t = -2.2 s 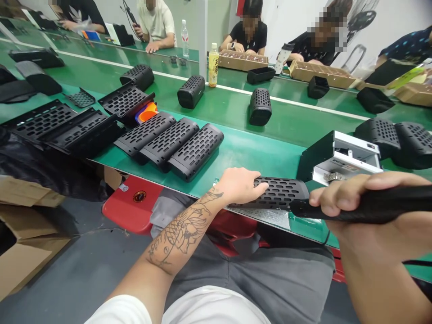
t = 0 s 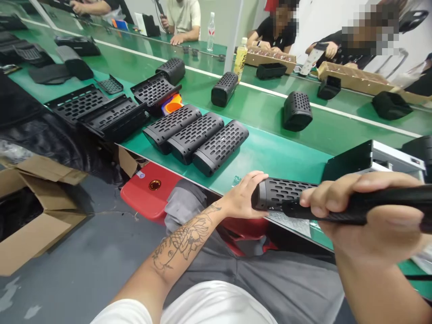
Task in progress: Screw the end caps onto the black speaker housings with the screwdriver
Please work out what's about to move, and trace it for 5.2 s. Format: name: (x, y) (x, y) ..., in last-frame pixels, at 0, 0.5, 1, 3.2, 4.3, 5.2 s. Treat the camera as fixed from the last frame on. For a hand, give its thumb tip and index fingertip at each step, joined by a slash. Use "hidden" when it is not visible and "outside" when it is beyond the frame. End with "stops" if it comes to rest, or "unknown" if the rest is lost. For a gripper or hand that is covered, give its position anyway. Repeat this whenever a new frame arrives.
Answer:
black electric screwdriver: (365, 205) (340, 189) (343, 195) outside outside outside
black perforated speaker housing: (292, 195) (282, 196) (282, 195) (321, 115) stops
black perforated speaker housing: (297, 111) (297, 111) (297, 111) (306, 196) (302, 194) (301, 194)
left hand: (269, 216)/(269, 175) (269, 217)/(272, 179) (271, 216)/(272, 178) (249, 205)/(255, 171) (249, 211)/(261, 177) (251, 211)/(261, 176)
right hand: (389, 212)/(359, 193) (313, 193)/(316, 186) (317, 204)/(315, 194) unknown

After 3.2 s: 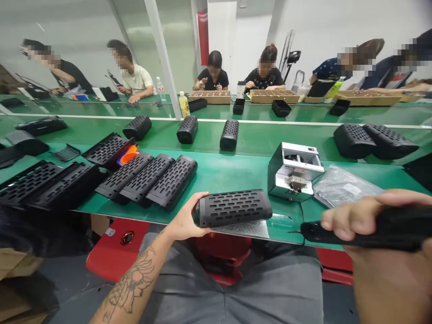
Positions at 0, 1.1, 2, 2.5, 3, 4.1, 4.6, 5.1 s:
black electric screwdriver: (378, 229) (300, 206) (301, 207) (333, 168) (281, 211) (269, 207) (334, 168) (247, 214)
left hand: (209, 229)/(208, 194) (211, 235)/(213, 198) (214, 234)/(214, 197) (220, 233)/(218, 195) (225, 235)/(220, 194) stops
right hand: outside/(376, 202) (329, 207)/(303, 193) (308, 204)/(299, 200) (322, 162)/(325, 164) (299, 212)/(287, 195) (257, 218)/(256, 210) (321, 156)/(323, 167) (257, 211)/(254, 197)

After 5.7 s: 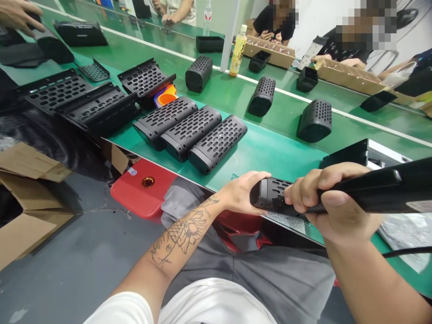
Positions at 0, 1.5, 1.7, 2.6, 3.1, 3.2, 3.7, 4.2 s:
black electric screwdriver: (365, 192) outside outside outside outside outside outside hidden
black perforated speaker housing: (289, 196) (280, 189) (279, 189) (279, 190) (280, 189) (280, 189) (289, 194) (288, 195)
left hand: (267, 217)/(273, 177) (292, 215)/(298, 176) (289, 212)/(297, 177) (286, 210)/(296, 179) (285, 210)/(296, 178) (286, 211)/(296, 178) (304, 194)/(291, 172) (295, 185)/(277, 183)
right hand: (326, 196)/(325, 191) outside outside (400, 203)/(402, 201) (388, 209)/(395, 211) (397, 209)/(398, 207) outside unknown

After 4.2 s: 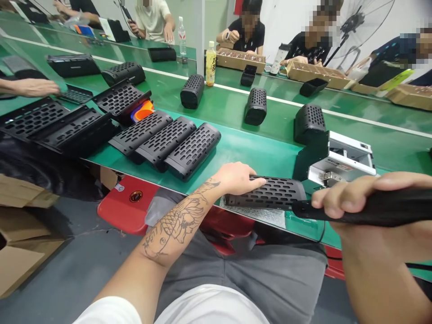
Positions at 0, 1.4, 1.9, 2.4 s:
black electric screwdriver: hidden (358, 185) (399, 176) hidden
black perforated speaker housing: (265, 193) (266, 187) (274, 190) (256, 200)
left hand: (268, 182)/(255, 182) (268, 180)/(254, 188) (264, 179)/(257, 181) (247, 223)/(242, 176)

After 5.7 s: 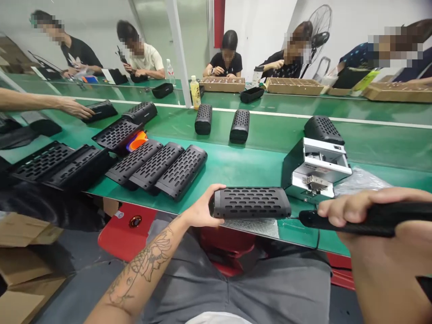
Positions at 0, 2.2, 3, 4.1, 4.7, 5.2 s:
black electric screwdriver: (378, 219) (298, 207) (293, 198) (272, 216) (240, 202) (271, 204)
black perforated speaker housing: (251, 202) (244, 202) (245, 203) (244, 204) (239, 205) (237, 203)
left hand: (222, 222)/(225, 187) (233, 227)/(227, 187) (232, 226)/(228, 189) (239, 229)/(232, 190) (241, 229)/(234, 190) (243, 232)/(224, 195)
right hand: (400, 221)/(366, 203) (305, 206)/(301, 195) (260, 207)/(271, 205) (279, 218)/(274, 201) (217, 214)/(232, 209) (244, 213)/(248, 205)

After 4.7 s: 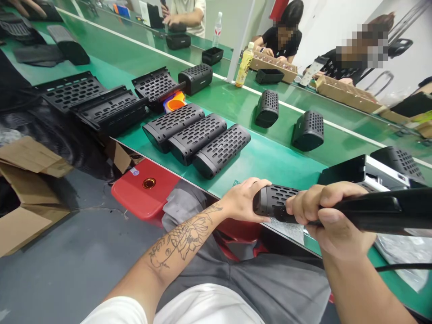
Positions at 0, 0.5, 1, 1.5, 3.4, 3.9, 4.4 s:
black electric screwdriver: (365, 209) (411, 223) outside outside hidden outside (429, 236)
black perforated speaker housing: (290, 203) (282, 199) (282, 204) (283, 202) (286, 204) stops
left hand: (270, 224)/(271, 185) (269, 227)/(260, 186) (284, 234)/(322, 230) (287, 226)/(293, 189) (294, 193)/(276, 184) (295, 193)/(272, 193) (296, 194)/(273, 193)
right hand: (321, 212)/(325, 209) (359, 222)/(348, 212) outside outside unknown

